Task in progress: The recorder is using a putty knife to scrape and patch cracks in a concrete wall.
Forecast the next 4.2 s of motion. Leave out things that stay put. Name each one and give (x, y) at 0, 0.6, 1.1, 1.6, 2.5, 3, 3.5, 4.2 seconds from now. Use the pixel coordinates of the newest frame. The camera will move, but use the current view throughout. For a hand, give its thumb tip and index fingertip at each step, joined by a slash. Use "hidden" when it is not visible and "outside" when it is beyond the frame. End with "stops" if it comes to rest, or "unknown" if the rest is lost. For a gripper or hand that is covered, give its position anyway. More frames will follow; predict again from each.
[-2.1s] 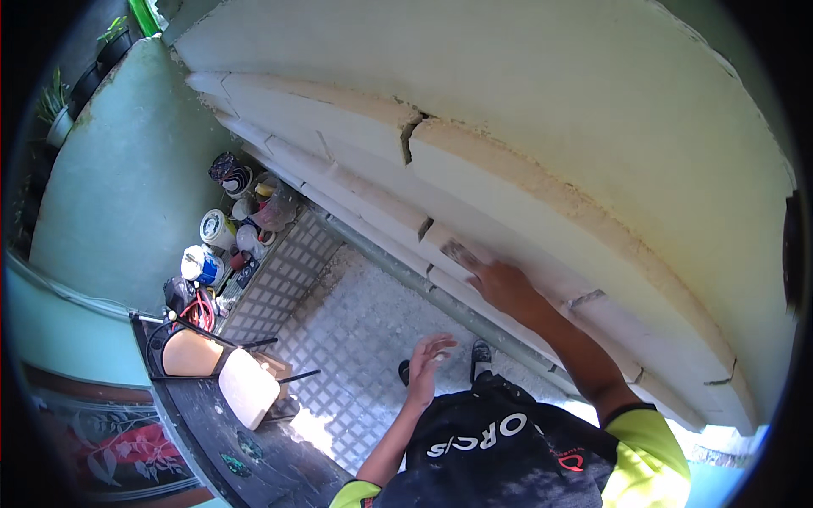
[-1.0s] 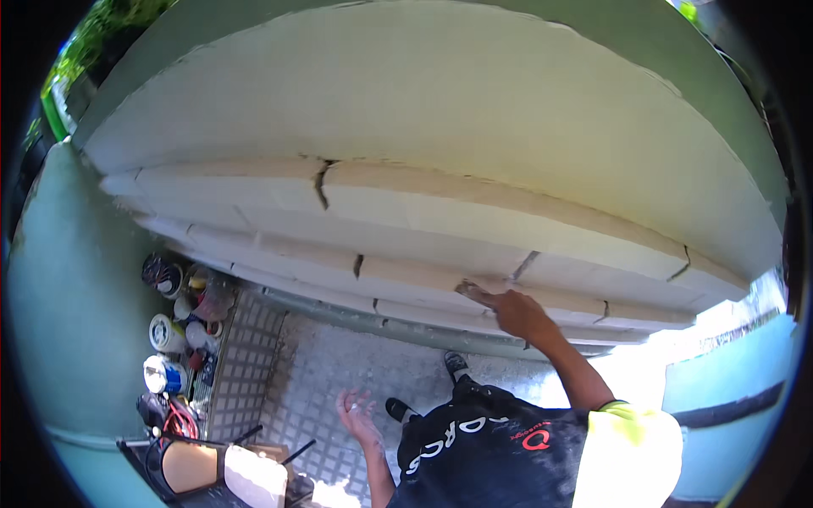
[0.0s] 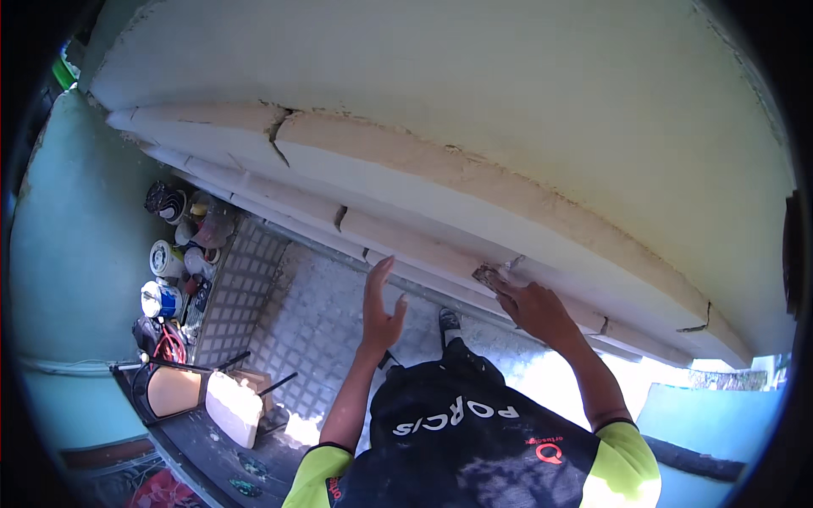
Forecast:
putty knife with black handle: (497, 283) (484, 289) (557, 313) (581, 321) (613, 340) (599, 331) (557, 333) (418, 252)
left hand: (400, 292)/(387, 259) (420, 289)/(428, 254) (417, 287)/(428, 252) (417, 288)/(431, 253) (465, 308)/(466, 266) (496, 316)/(505, 283) (484, 324)/(499, 293) (304, 380)/(294, 361)
right hand: (499, 301)/(490, 279) (488, 310)/(481, 281) (561, 333)/(561, 314) (584, 336)/(588, 322) (621, 351)/(620, 343) (600, 348)/(603, 331) (564, 360)/(563, 336) (446, 292)/(441, 265)

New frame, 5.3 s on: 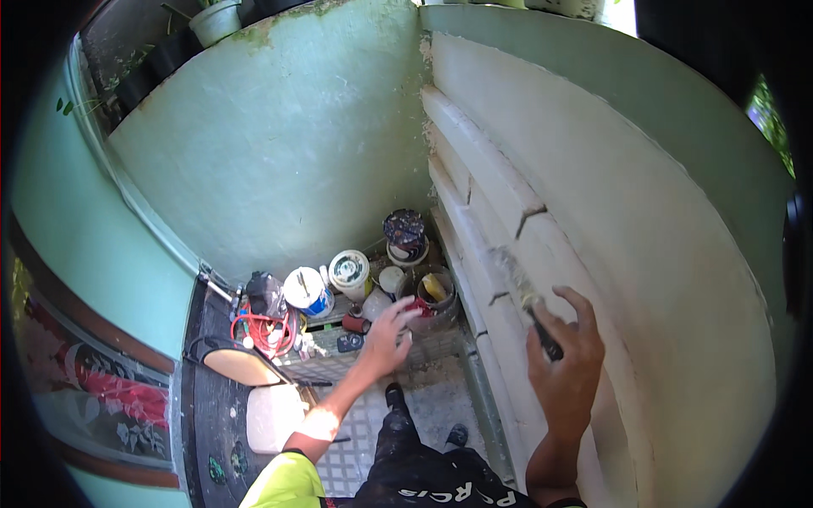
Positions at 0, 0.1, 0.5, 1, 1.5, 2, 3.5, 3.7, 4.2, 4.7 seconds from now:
putty knife with black handle: (527, 300) (530, 240) (493, 136) (454, 122) (449, 97) (433, 89) (456, 104) (446, 96) (457, 106) (463, 111)
left hand: (408, 334)/(419, 312) (401, 287)/(412, 265) (384, 181)/(393, 164) (369, 112)/(376, 92) (378, 106)/(378, 82) stops
right hand: (535, 333)/(540, 307) (532, 273)/(538, 251) (502, 138)/(506, 137) (455, 130)/(457, 127) (459, 104)/(459, 99) (447, 88)/(444, 85) (463, 102)/(463, 94) (461, 94)/(459, 89) (469, 107)/(470, 100) (475, 120)/(476, 113)

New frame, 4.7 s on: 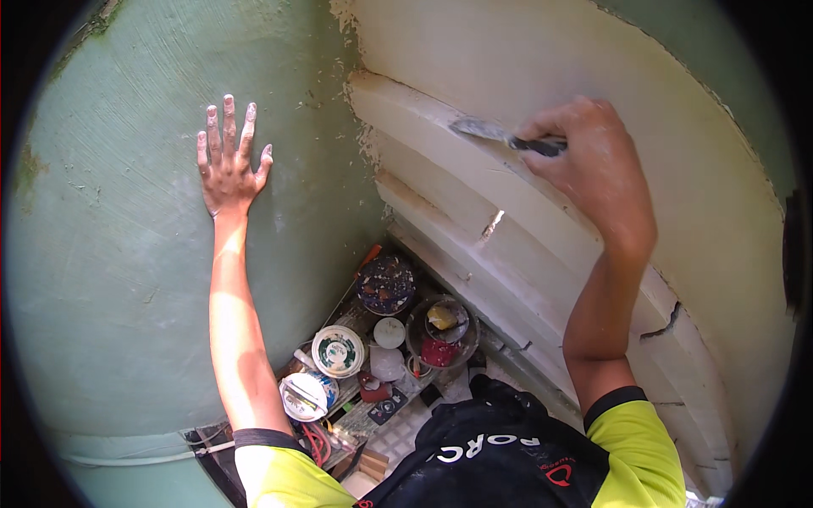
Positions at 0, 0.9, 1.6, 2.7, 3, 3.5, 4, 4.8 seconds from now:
putty knife with black handle: (509, 138) (556, 180) (565, 182) (569, 186) (599, 210) (635, 245) (672, 297) (670, 303)
right hand: (548, 161)/(547, 145) (580, 196)/(585, 173) (609, 220)/(614, 199) (601, 227)/(608, 205) (619, 239)/(626, 221) (660, 281)/(668, 262) (691, 333)/(700, 316) (684, 340)/(698, 317)

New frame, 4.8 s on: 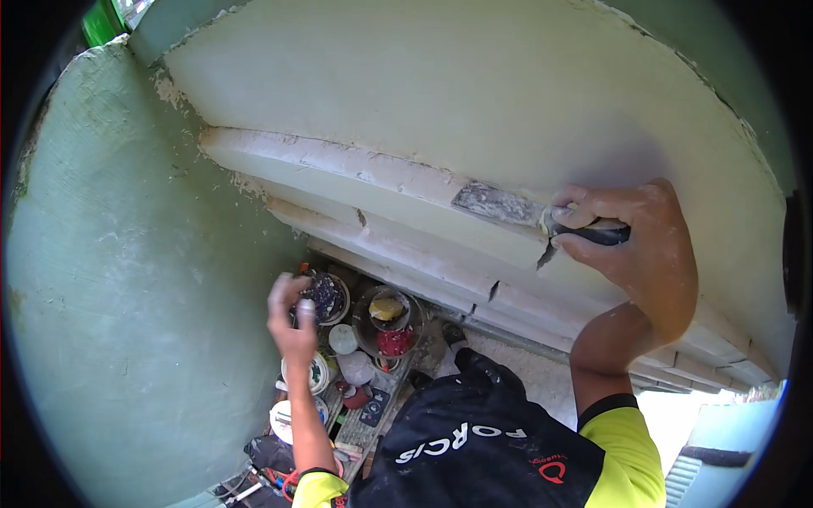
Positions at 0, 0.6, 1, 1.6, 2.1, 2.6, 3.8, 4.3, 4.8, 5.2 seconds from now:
putty knife with black handle: (544, 218) (541, 227) (543, 223) (521, 218) (450, 196) (374, 167) (394, 169) (317, 150) (327, 144) (329, 150)
left hand: (304, 302)/(287, 275) (385, 353)/(379, 327) (383, 362)/(380, 339) (390, 365)/(390, 346) (401, 374)/(402, 355) (373, 298)/(344, 259) (262, 141)/(250, 169) (264, 140)/(266, 157) (271, 155)/(259, 163) (324, 188)/(272, 171)
right hand: (587, 255)/(593, 221) (577, 259)/(580, 233) (567, 255)/(572, 236) (523, 241)/(531, 219) (469, 206)/(467, 186) (418, 175)/(412, 156) (401, 165)/(395, 144) (367, 147)/(358, 127) (356, 135)/(350, 121) (363, 157)/(364, 140)

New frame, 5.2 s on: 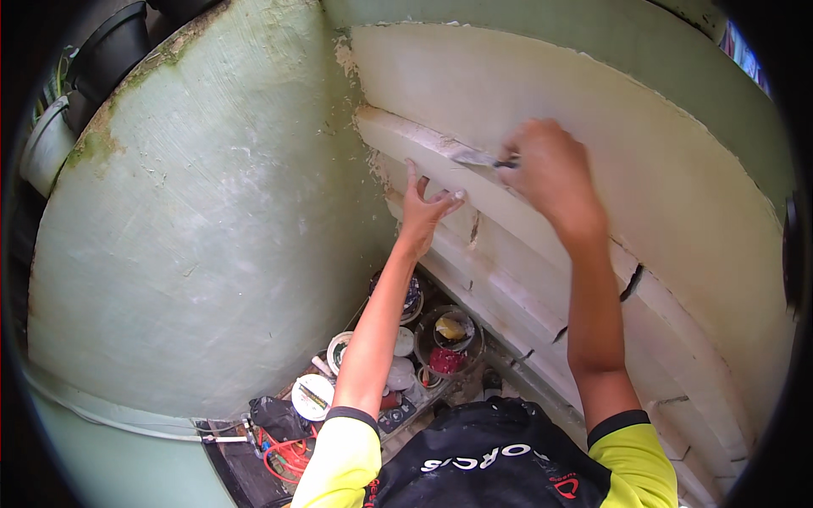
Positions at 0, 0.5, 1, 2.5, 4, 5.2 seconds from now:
putty knife with black handle: (490, 161) (453, 140) (485, 161) (652, 299) (673, 335) (659, 351)
left hand: (460, 194)/(412, 164) (466, 197)/(420, 168) (462, 198)/(414, 168) (534, 239)/(523, 185) (461, 175)/(455, 148) (530, 268)/(531, 227)
right hand: (514, 176)/(518, 164) (483, 133)/(482, 132) (492, 142)/(491, 144) (657, 332)/(671, 315) (675, 363)/(691, 354) (662, 377)/(682, 368)

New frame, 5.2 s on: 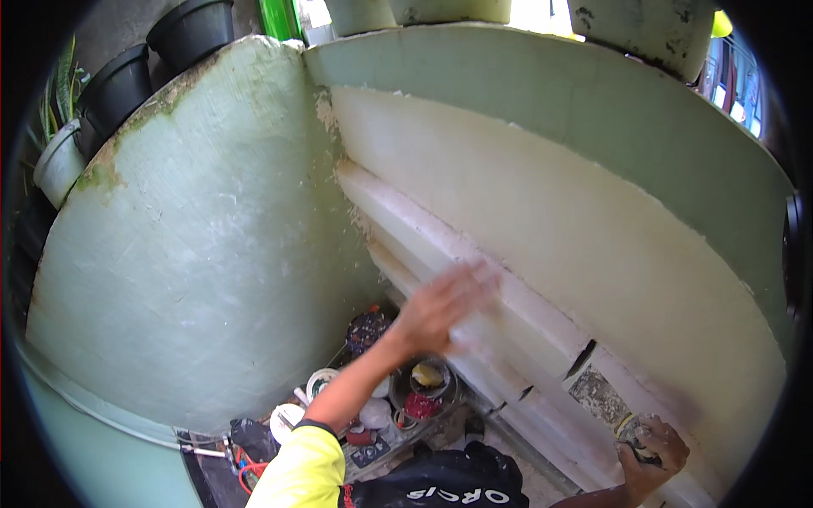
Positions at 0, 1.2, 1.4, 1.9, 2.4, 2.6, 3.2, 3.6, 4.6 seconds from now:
putty knife with black handle: (620, 419) (616, 422) (597, 416) (636, 444) (656, 435) (663, 461) (653, 402) (683, 429) hidden
left hand: (472, 338)/(480, 296) (533, 427)/(550, 377) (558, 451)/(595, 402) (399, 212)/(382, 185) (518, 351)/(511, 295) (501, 406)/(522, 374) (461, 437)/(482, 422) (481, 481)/(510, 470) (643, 428)/(649, 403)
right hand: (621, 445)/(643, 439) (609, 442)/(637, 438) (593, 439)/(615, 438) (634, 468)/(651, 467) (652, 464)/(675, 456) (661, 483)/(681, 468) (659, 430)/(679, 413) (684, 455)/(702, 444) unknown

